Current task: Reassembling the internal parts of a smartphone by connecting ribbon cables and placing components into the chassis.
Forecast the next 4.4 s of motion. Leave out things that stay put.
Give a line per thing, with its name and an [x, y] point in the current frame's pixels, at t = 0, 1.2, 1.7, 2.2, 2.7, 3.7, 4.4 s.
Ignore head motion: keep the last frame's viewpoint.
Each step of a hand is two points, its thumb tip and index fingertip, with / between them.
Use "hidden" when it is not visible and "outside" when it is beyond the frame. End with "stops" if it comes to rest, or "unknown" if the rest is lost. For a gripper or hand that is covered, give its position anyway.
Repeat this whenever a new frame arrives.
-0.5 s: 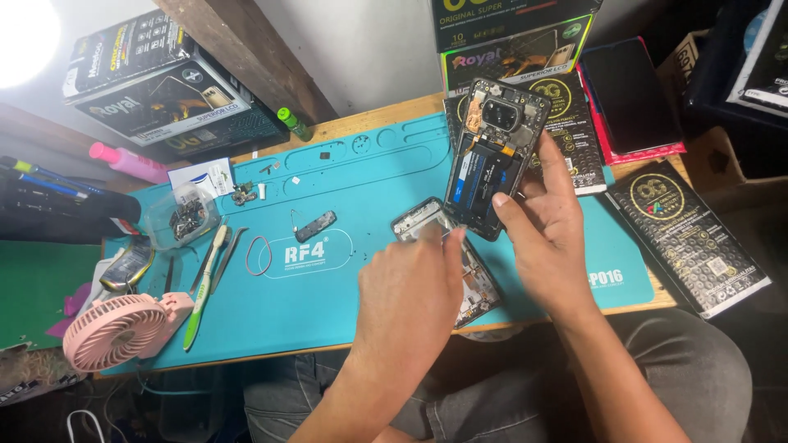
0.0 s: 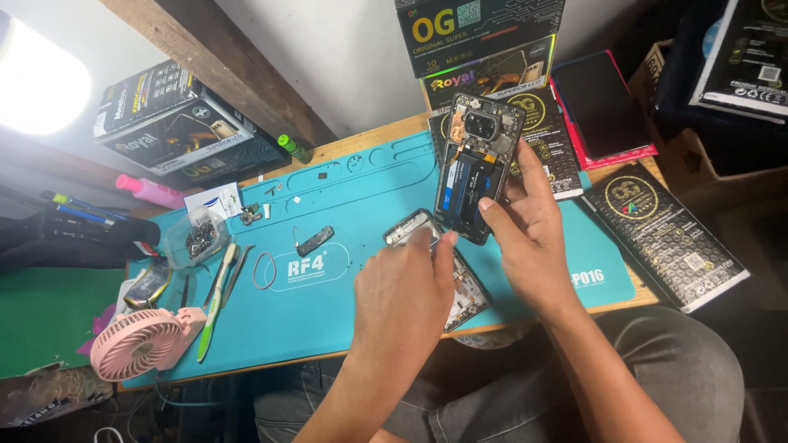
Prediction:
opened smartphone with blue battery: [477, 167] [495, 163] [491, 165] [465, 184] [461, 187] [468, 187] [468, 186]
small precision screwdriver: [432, 244] [399, 242] [405, 232] [423, 246] [425, 247] [422, 251] [421, 256]
left hand: [450, 238]/[429, 262] [427, 240]/[419, 233] [439, 227]/[437, 224] [432, 248]/[429, 235] [431, 249]/[429, 230] [426, 256]/[430, 241] [423, 262]/[423, 240]
right hand: [486, 200]/[516, 137] [497, 198]/[525, 127] [473, 230]/[522, 124] [464, 223]/[461, 218] [454, 227]/[459, 226] [469, 211]/[464, 215] [480, 203]/[474, 163]

